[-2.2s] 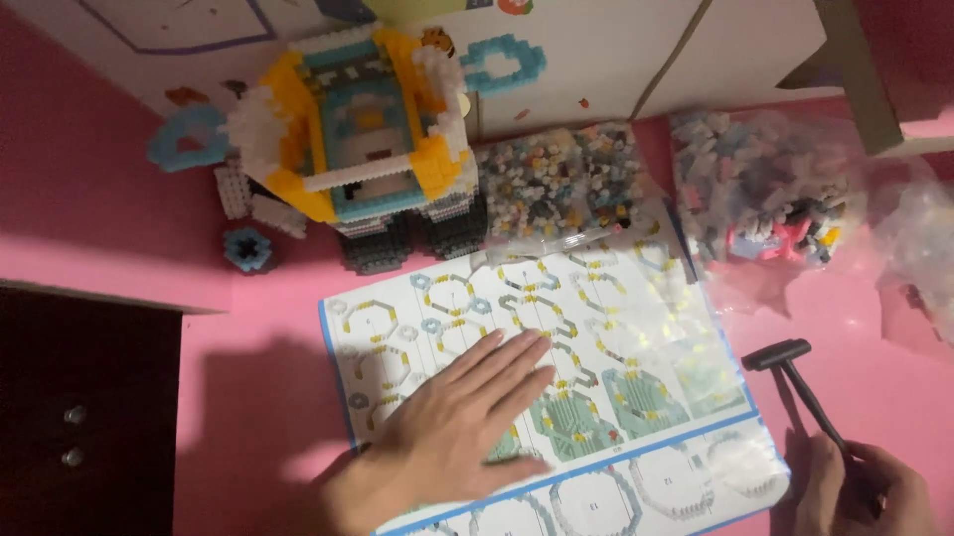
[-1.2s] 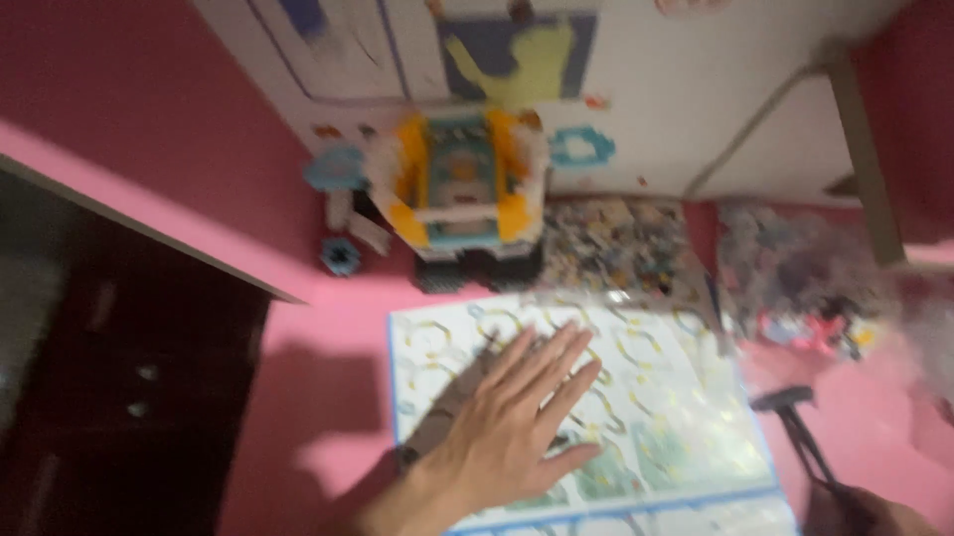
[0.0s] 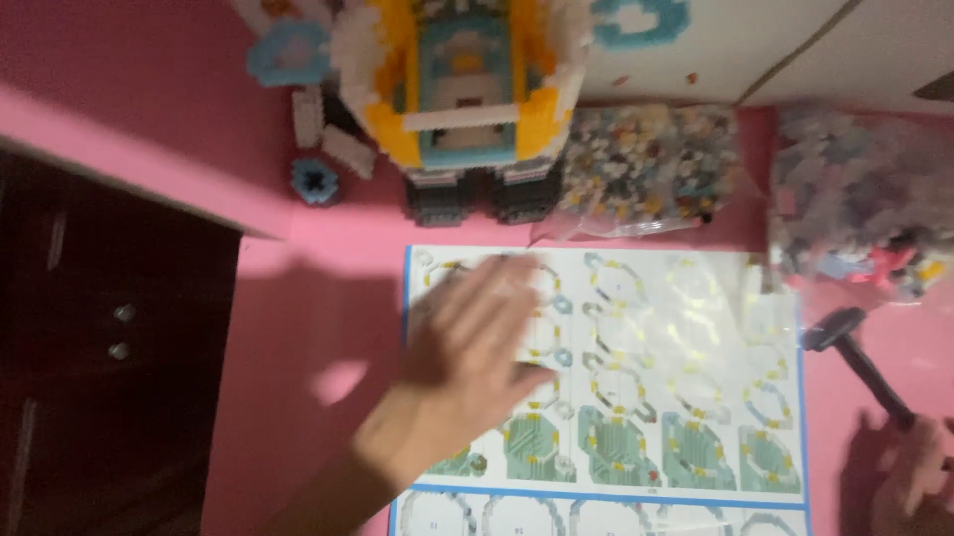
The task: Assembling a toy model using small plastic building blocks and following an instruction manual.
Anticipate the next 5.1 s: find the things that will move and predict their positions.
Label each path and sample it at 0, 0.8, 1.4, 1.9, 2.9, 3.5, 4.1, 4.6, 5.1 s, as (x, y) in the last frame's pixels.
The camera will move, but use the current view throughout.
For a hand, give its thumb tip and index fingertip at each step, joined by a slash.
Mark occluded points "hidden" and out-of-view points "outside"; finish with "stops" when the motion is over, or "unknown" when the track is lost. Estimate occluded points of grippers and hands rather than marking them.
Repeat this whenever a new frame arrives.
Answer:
left hand: (568, 379)/(534, 298) (519, 408)/(494, 301) (525, 406)/(495, 302) (543, 378)/(532, 289) (461, 275)/(497, 294) (455, 274)/(491, 294) (459, 279)/(492, 295) (492, 298)/(498, 324) (542, 382)/(558, 361)
right hand: (871, 414)/(939, 421) (483, 418)/(485, 321) (597, 396)/(612, 325) (724, 259)/(725, 248) (727, 205)/(727, 216) (737, 210)/(730, 208) (738, 214)/(736, 221) (608, 297)/(595, 282) (552, 393)/(546, 367)

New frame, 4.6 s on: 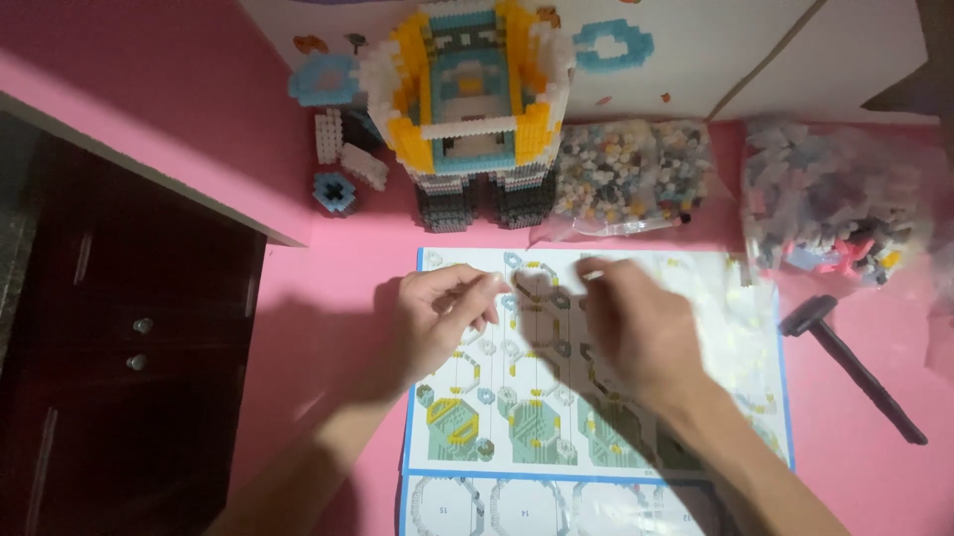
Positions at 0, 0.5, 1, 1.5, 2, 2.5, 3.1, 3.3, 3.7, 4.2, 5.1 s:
tiny white block: hidden hidden (540, 354) (537, 345) (565, 334) hidden hidden hidden hidden hidden hidden
left hand: (495, 280)/(501, 307) (540, 350)/(553, 333) (539, 362)/(553, 334) (532, 343)/(554, 352) (527, 325)/(542, 342) (549, 345)/(537, 356) (541, 357)/(545, 329) (548, 365)/(547, 327) (546, 361)/(546, 321) (548, 367)/(550, 331) (560, 369)/(561, 350)
right hand: (598, 287)/(586, 272) (550, 363)/(544, 339) (548, 366)/(548, 345) (549, 358)/(548, 343) (579, 350)/(570, 327) (820, 314)/(797, 365) (839, 293)/(832, 331) (891, 276)/(878, 277) (868, 230)/(869, 244) (882, 234)/(882, 239) (863, 233)/(852, 218)

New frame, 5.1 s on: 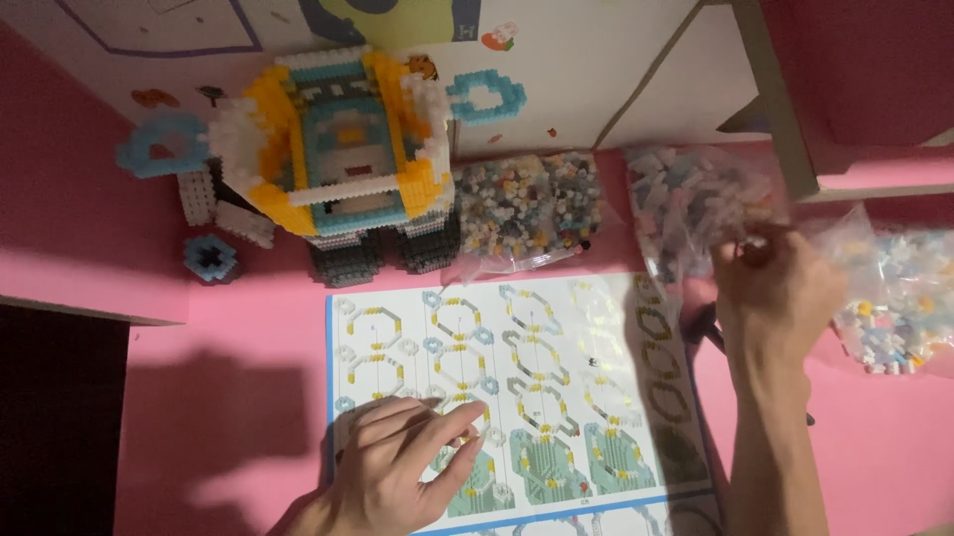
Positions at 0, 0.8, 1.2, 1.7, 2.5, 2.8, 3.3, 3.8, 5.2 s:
left hand: (479, 431)/(479, 410) (479, 429)/(481, 404) (483, 426)/(483, 401) (556, 457)/(561, 418) (642, 321)/(630, 276) (648, 381)/(658, 367) (578, 422)/(590, 420) (572, 432)/(587, 428) (552, 448)/(578, 437)
right hand: (738, 246)/(727, 233) (705, 267)/(722, 268) (676, 262)/(688, 277) (699, 277)/(684, 259) (763, 308)/(744, 303) (646, 420)/(656, 394) (846, 374)/(872, 344) (884, 357)/(878, 362) (886, 452)/(866, 414)

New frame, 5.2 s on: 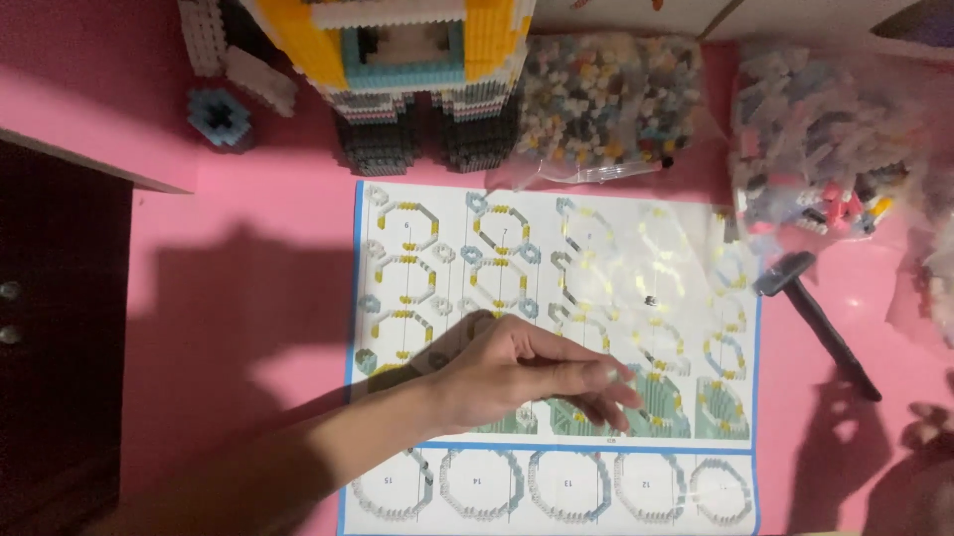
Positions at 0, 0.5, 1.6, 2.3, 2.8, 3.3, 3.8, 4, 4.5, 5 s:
small gray-blue block piece: hidden (608, 386) (565, 320) (566, 333) (564, 322) (552, 323) (554, 329) (553, 329) (549, 325) (545, 325)
left hand: (603, 385)/(632, 377) (592, 365)/(604, 351) (531, 316)/(555, 307) (529, 318)/(533, 303) (526, 304)/(542, 291) (529, 317)/(532, 293) (534, 320)/(540, 298) (535, 320)/(541, 300) (532, 317)/(536, 300) (530, 312)/(531, 298)
right hand: outside/(944, 401) (624, 400)/(638, 380) (576, 337)/(579, 317) (586, 335)/(573, 325) (579, 328)/(572, 326) (570, 329)/(563, 326) (570, 336)/(567, 336) stops

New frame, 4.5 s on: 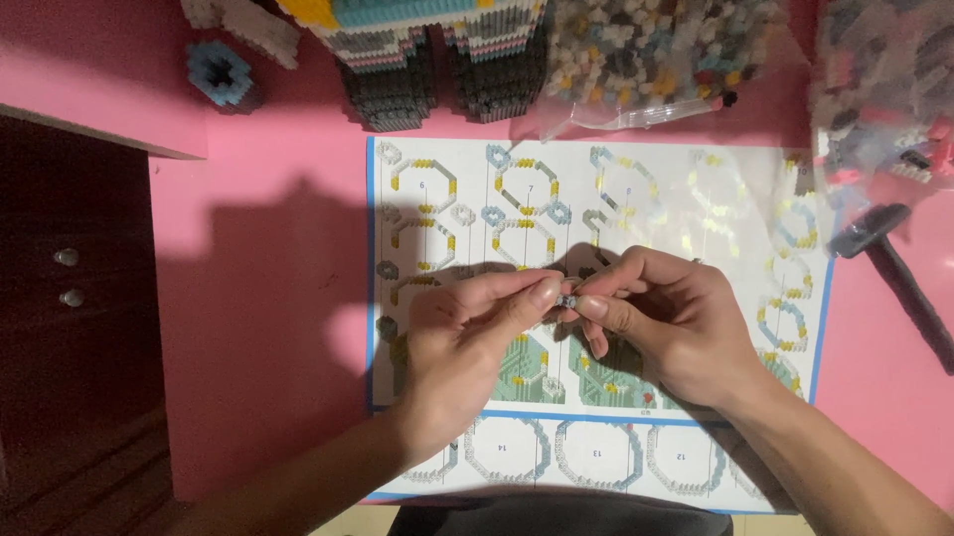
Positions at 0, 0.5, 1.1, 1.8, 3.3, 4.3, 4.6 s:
tiny gray block: hidden hidden hidden hidden (538, 284) (525, 272) (524, 268)
left hand: (550, 294)/(556, 273) (548, 288)/(552, 269) (548, 288)/(552, 275) (583, 332)/(575, 283) (562, 295)/(567, 285) (542, 289)/(553, 275) (539, 285)/(550, 268)
right hand: (589, 308)/(582, 309) (587, 309)/(585, 314) (581, 307)/(576, 315) (606, 322)/(606, 316) (755, 288)/(760, 268) (801, 313)/(821, 302) (803, 316)/(819, 306)

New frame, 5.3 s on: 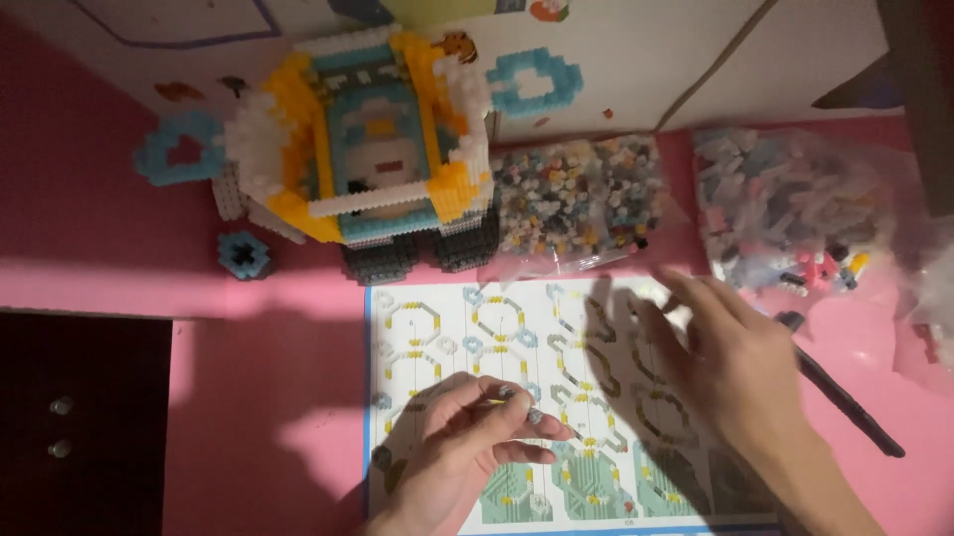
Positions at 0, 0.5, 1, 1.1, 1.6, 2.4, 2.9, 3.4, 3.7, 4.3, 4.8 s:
clear bag of tiny multicolored blocks: (581, 204) (582, 248) (589, 271) stops
tiny black block: (614, 370) (614, 370) (614, 370) (614, 370) (614, 370) (614, 370) (614, 370) (614, 370) (612, 364) (643, 321) hidden
right hand: (653, 306)/(655, 278) (614, 333)/(617, 329) (637, 337)/(639, 324) (632, 329)/(630, 318) (612, 321)/(620, 330) (640, 421)/(658, 394) (621, 416)/(636, 388) (628, 396)/(630, 377) (620, 390)/(619, 365) (643, 337)/(653, 326) (665, 291)/(663, 270)

